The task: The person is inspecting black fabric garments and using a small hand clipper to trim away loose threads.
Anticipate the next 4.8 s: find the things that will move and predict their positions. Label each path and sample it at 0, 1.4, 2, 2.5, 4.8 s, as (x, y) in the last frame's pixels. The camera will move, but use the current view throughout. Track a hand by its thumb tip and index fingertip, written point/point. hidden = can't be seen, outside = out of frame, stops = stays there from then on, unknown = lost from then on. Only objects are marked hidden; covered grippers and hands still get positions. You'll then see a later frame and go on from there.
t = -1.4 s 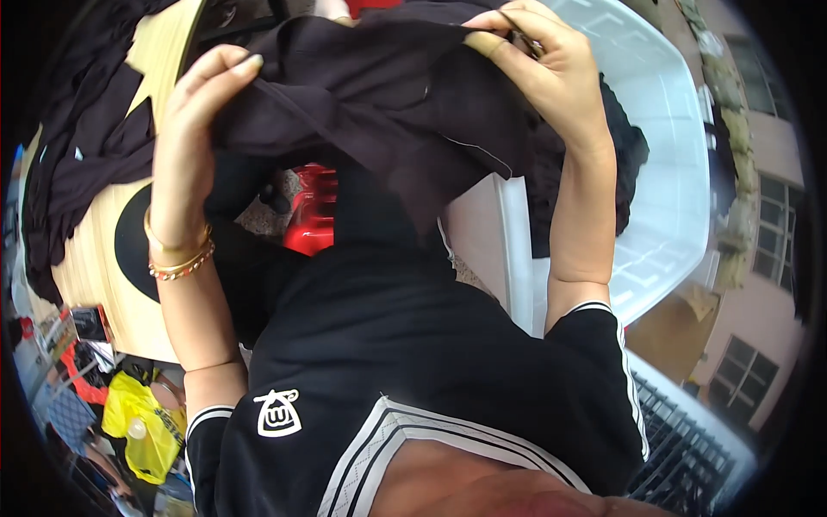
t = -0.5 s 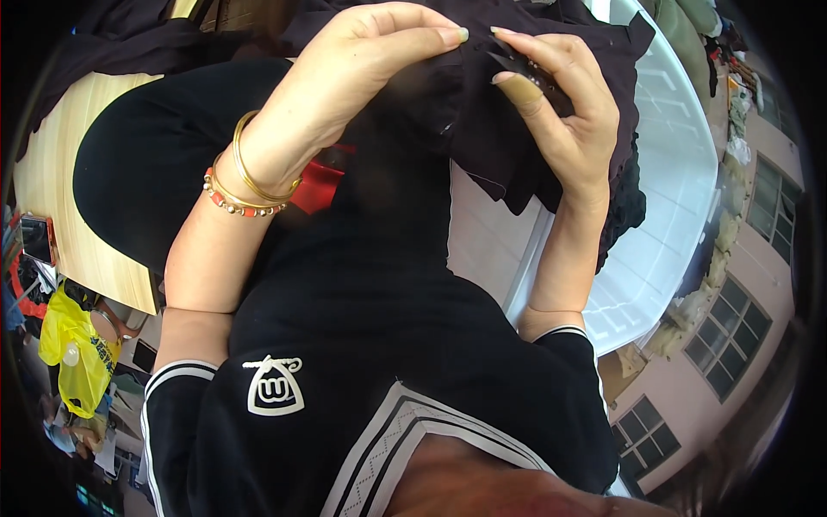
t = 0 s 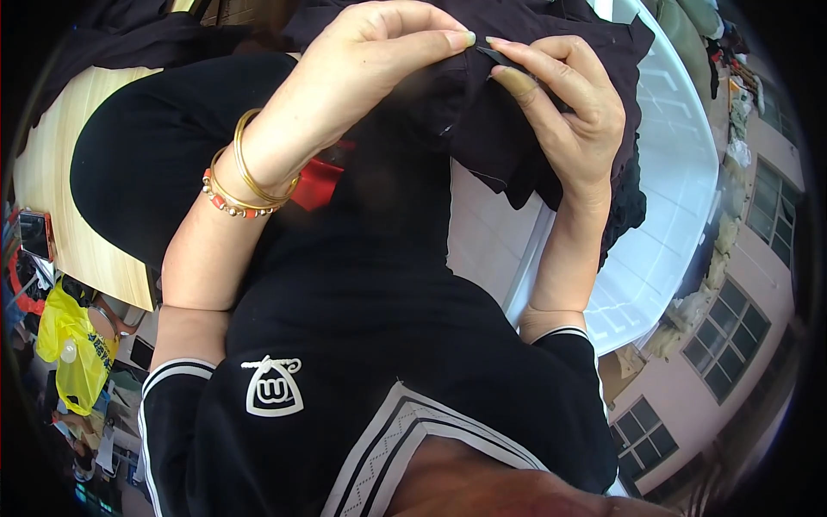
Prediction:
dark purple-black garment: (485, 116) (470, 106) (513, 101) (508, 108) (608, 123)
small thread clipper: (514, 66) (488, 56) (616, 57) (588, 55) (666, 133)
left hand: (451, 37)/(465, 37) (448, 29)/(464, 47) (456, 61)/(465, 52) (433, 46)/(449, 32) outside
right hand: (497, 78)/(501, 42) (480, 72)/(484, 36) (571, 52)/(577, 44) (558, 36)/(572, 28) (703, 111)/(713, 92)

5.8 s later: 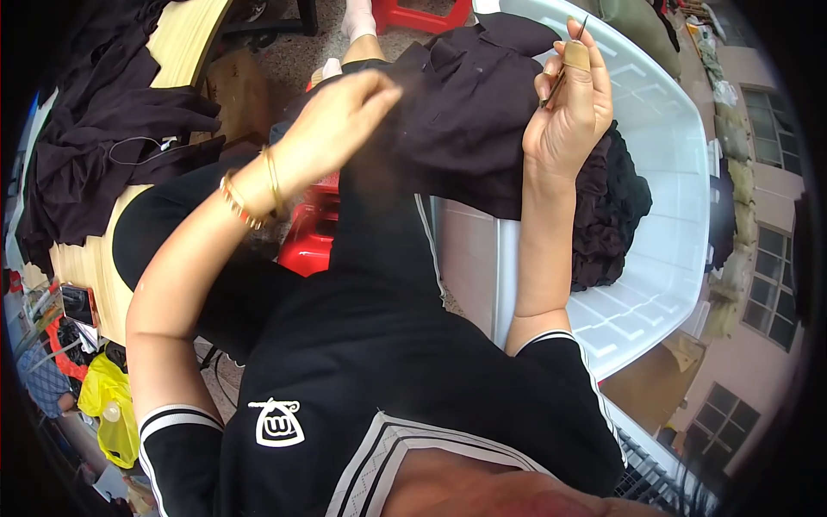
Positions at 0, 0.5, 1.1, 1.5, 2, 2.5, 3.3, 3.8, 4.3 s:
dark purple-black garment: (468, 116) (456, 108) (290, 129) (289, 148) (302, 150) (360, 148) (326, 172) (330, 172) (333, 167)
small thread clipper: (565, 65) (516, 35) (394, 94) (367, 94) (368, 89) (435, 65) (379, 110) stops
left hand: (396, 95)/(390, 96) (418, 14)/(424, 9) (286, 108)/(307, 88) (306, 110)/(325, 96) (317, 111)/(338, 95) (352, 137)/(364, 109) (338, 132)/(351, 106) (341, 134)/(353, 113) unknown
right hand: (580, 52)/(577, 28) (503, 41)/(515, 14) (386, 117)/(374, 72) (370, 115)/(351, 75) (368, 105)/(359, 70) (392, 77)/(403, 61) (380, 125)/(363, 93) stops

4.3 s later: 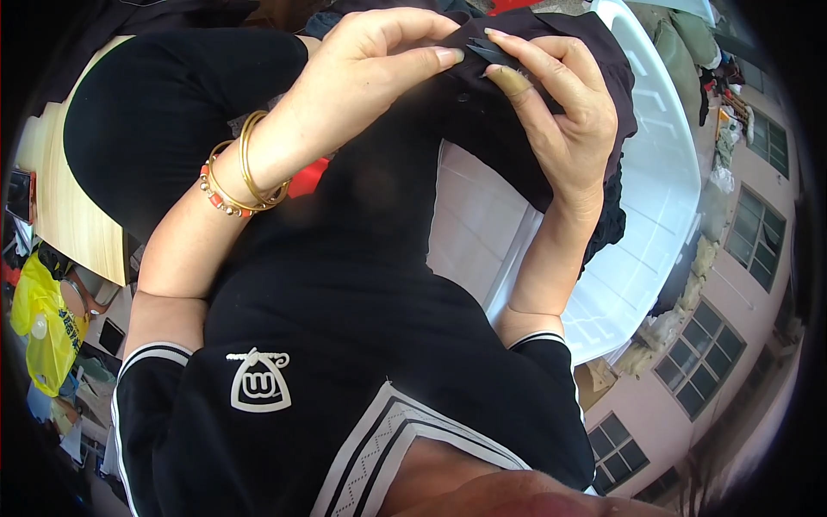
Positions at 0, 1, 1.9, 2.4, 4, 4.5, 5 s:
dark purple-black garment: (481, 101) (480, 89) (500, 53) (488, 53) (591, 71) (515, 38) (455, 85)
small thread clipper: (500, 57) (518, 80) (486, 108) (492, 75) (540, 218) (708, 270) hidden
right hand: (491, 72)/(498, 38) (504, 90)/(509, 55) (472, 126)/(470, 88) (482, 88)/(485, 50) (524, 189)/(551, 180) (724, 207)/(733, 200) (579, 68)/(584, 66)

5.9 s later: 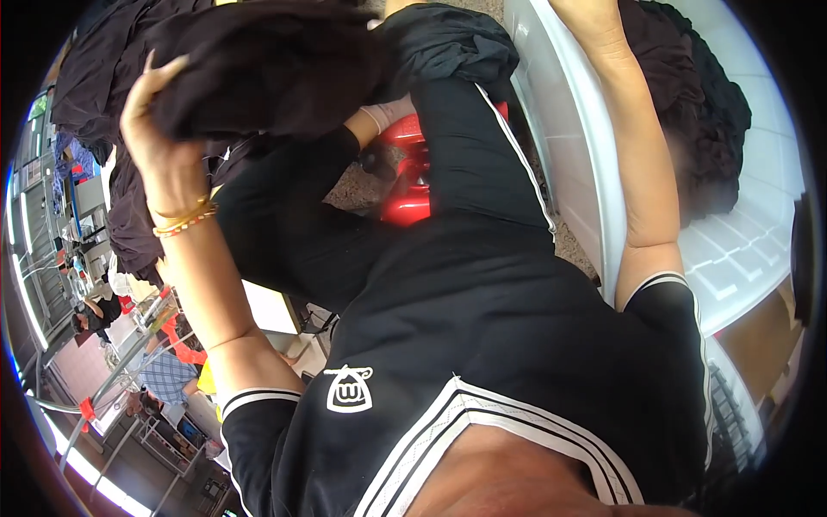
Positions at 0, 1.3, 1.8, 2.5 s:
dark purple-black garment: (271, 71) (429, 110) (379, 111) (415, 54)
small thread clipper: hidden outside (405, 70) outside
left hand: (155, 84)/(171, 54) (383, 133)/(349, 101) (331, 65)/(339, 45) (368, 62)/(353, 40)
right hand: outside (469, 4)/outside (390, 125)/(362, 61) outside

